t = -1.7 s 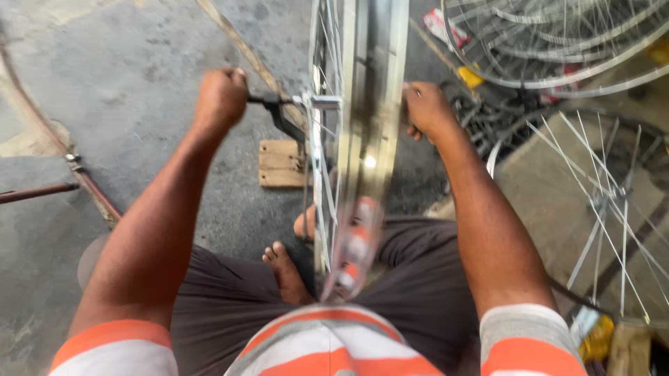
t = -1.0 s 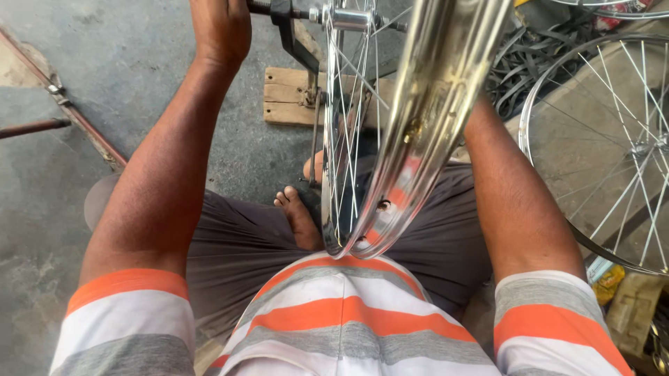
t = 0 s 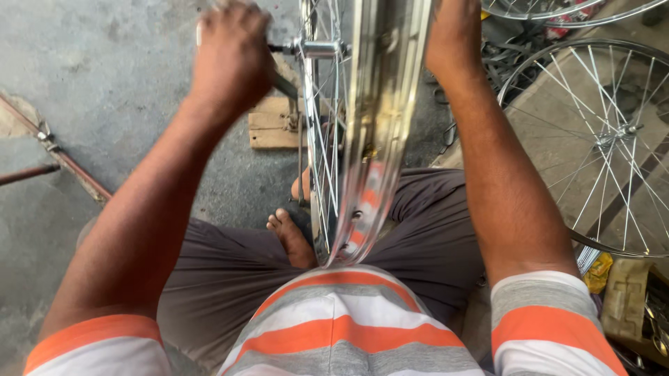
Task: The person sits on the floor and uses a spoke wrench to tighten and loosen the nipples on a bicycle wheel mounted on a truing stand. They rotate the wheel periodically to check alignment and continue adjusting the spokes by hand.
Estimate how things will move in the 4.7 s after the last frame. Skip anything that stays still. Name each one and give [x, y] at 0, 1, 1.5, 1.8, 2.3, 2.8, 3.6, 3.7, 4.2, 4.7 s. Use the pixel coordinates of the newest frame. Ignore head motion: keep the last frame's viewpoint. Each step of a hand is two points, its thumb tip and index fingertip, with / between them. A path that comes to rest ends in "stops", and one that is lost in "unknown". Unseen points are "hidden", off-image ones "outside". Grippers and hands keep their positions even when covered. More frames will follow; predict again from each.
chrome spoked bicycle wheel: [361, 115] [268, 80] [353, 48] stops
round metal spoke wrench: hidden hidden [471, 273] [468, 270] [543, 230] hidden hidden hidden hidden hidden
left hand: [242, 37]/[257, 19] [234, 22]/[241, 29] unknown
right hand: [424, 11]/outside [358, 153]/[351, 137] [532, 265]/[535, 258] [459, 277]/[468, 266] [553, 217]/[556, 216] [322, 186]/[322, 168] [409, 9]/[405, 2] [420, 17]/[413, 25] [419, 1]/[413, 3] [407, 0]/[402, 18]

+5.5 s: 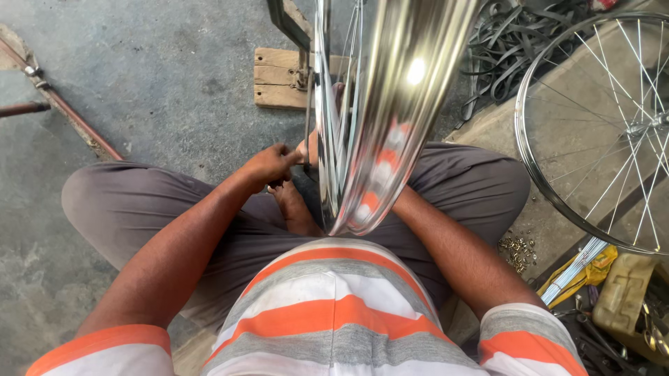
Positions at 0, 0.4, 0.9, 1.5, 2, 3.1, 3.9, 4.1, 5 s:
chrome spoked bicycle wheel: [382, 110] [382, 110] [382, 110] [382, 110] [382, 110] outside [374, 70] [333, 91] [406, 94]
left hand: [304, 153]/[296, 167] [308, 155]/[305, 161] [312, 165]/[309, 162] [307, 162]/[306, 160] [302, 170]/[305, 160] [318, 206]/[321, 197] [318, 215]/[312, 195] [317, 221]/[311, 199] [308, 235]/[318, 209]
right hand: [342, 170]/[345, 153] [350, 177]/[351, 152] [360, 172]/[358, 159] [358, 170]/[361, 160] [353, 174]/[352, 158] [390, 11]/outside [405, 30]/[409, 10] [373, 86]/[382, 80] [347, 150]/[348, 144]

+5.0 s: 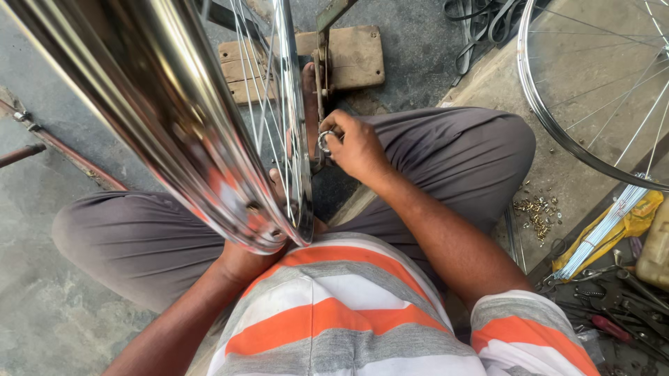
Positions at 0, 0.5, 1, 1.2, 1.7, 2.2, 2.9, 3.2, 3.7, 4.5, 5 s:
chrome spoked bicycle wheel: [193, 115] [196, 122] [198, 112] [209, 116] [198, 107] [199, 102] [305, 101] [312, 103] [307, 100] [276, 93] [303, 106]
round metal spoke wrench: [327, 142] [306, 157] [302, 152] [300, 148] [298, 143] [292, 148] [310, 150] [308, 153] [302, 152] [306, 159] [322, 143]
left hand: [292, 234]/[299, 206] [257, 195]/[269, 188] [290, 205]/[291, 205] [291, 218]/[289, 210] [289, 214]/[291, 182] [294, 218]/[294, 190] [308, 227]/[304, 212] [309, 229]/[306, 214] [309, 231]/[304, 215] [313, 234]/[302, 226] [311, 237]/[303, 218]
right hand: [327, 136]/[326, 129] [304, 154]/[300, 145] [305, 159]/[305, 151] [305, 158]/[302, 150] [301, 143]/[293, 135] [299, 159]/[287, 146] [307, 158]/[300, 145] [308, 164]/[299, 152] [288, 166]/[289, 150] [294, 175]/[298, 155] [318, 140]/[320, 131]

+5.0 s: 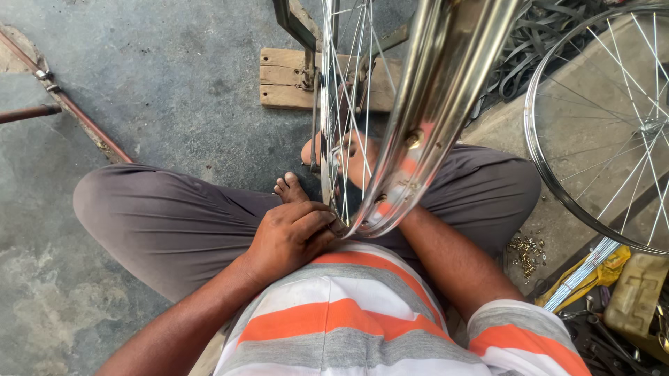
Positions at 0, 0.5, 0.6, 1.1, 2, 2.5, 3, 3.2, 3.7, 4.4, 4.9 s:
chrome spoked bicycle wheel: [397, 110] [410, 122] [412, 121] [415, 114] [404, 114] [398, 116] [404, 113] [406, 117] [417, 115] [434, 124] [429, 127]
round metal spoke wrench: [340, 155] [343, 153] [339, 156] [339, 158] [337, 153] [335, 153] [340, 156] [347, 157] [357, 148] [343, 161] [337, 165]
left hand: [332, 238]/[328, 218] [325, 229]/[325, 211] [325, 229]/[325, 211] [326, 228]/[326, 212] [324, 226]/[326, 210] [326, 227]/[327, 211] [332, 233]/[330, 215] [333, 237]/[327, 213] [339, 252]/[331, 230] [327, 231]/[330, 213] [325, 227]/[328, 210]
right hand: [337, 152]/[340, 143] [343, 151]/[346, 143] [340, 153]/[341, 145] [335, 151]/[338, 144] [326, 161]/[341, 149] [326, 159]/[338, 145] [336, 161]/[340, 156] [349, 154]/[353, 148] [361, 143]/[361, 138] [344, 160]/[343, 151] [343, 171]/[332, 164]

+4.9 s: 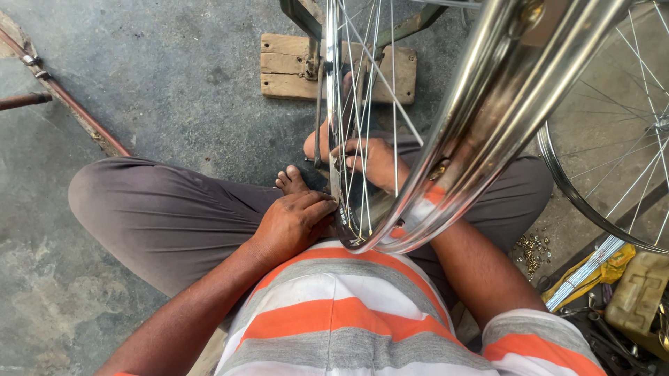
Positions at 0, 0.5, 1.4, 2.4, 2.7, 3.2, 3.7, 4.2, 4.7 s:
chrome spoked bicycle wheel: [439, 120] [437, 110] [424, 109] [417, 109] [412, 109] [420, 113] [414, 103] [417, 102] [415, 118]
round metal spoke wrench: [341, 158] [342, 158] [357, 135] [343, 140] [339, 142] [338, 158] [346, 187] [341, 160] [347, 135]
left hand: [329, 223]/[333, 205] [332, 220]/[335, 203] [337, 226]/[337, 208] [336, 227]/[336, 212] [339, 227]/[337, 210] [337, 228]/[338, 207] [350, 247]/[344, 230] [338, 232]/[336, 216] [340, 238]/[339, 219]
right hand: [347, 164]/[336, 157] [340, 173]/[332, 160] [358, 140]/[358, 131] [334, 151]/[341, 138] [336, 148]/[346, 132] [327, 166]/[339, 152] [350, 194]/[338, 182] [349, 161]/[344, 152] [350, 135]/[351, 129]

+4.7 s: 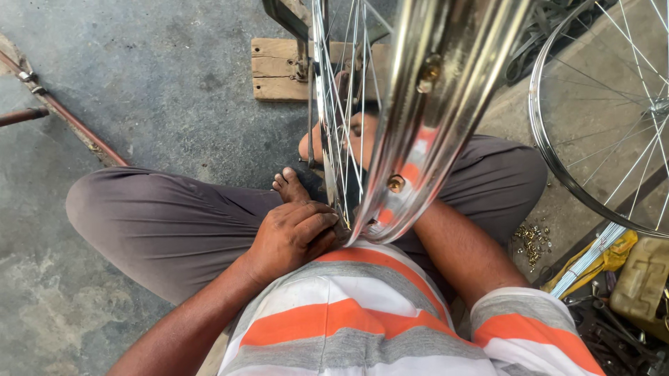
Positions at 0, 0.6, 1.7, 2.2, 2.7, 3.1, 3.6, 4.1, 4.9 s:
chrome spoked bicycle wheel: [402, 115] [276, 100] [237, 81] [249, 76] [223, 74] [239, 80] [247, 84] [364, 109] [384, 105]
round metal spoke wrench: [341, 135] [331, 139] [318, 160] [327, 185] [322, 143] [341, 125] [315, 138] [319, 141] [326, 147]
left hand: [334, 237]/[332, 218] [329, 241]/[327, 230] [319, 221]/[330, 208] [321, 233]/[331, 213] [310, 213]/[315, 194] [321, 223]/[328, 204] [320, 228]/[334, 210] [328, 236]/[331, 220] [330, 229]/[329, 208]
right hand: [343, 135]/[344, 129] [322, 152]/[328, 140] [309, 164]/[322, 150] [334, 191]/[316, 178] [317, 154]/[318, 141] [339, 126]/[342, 117] [321, 138]/[319, 132] [307, 147]/[315, 139] [312, 148]/[318, 140]

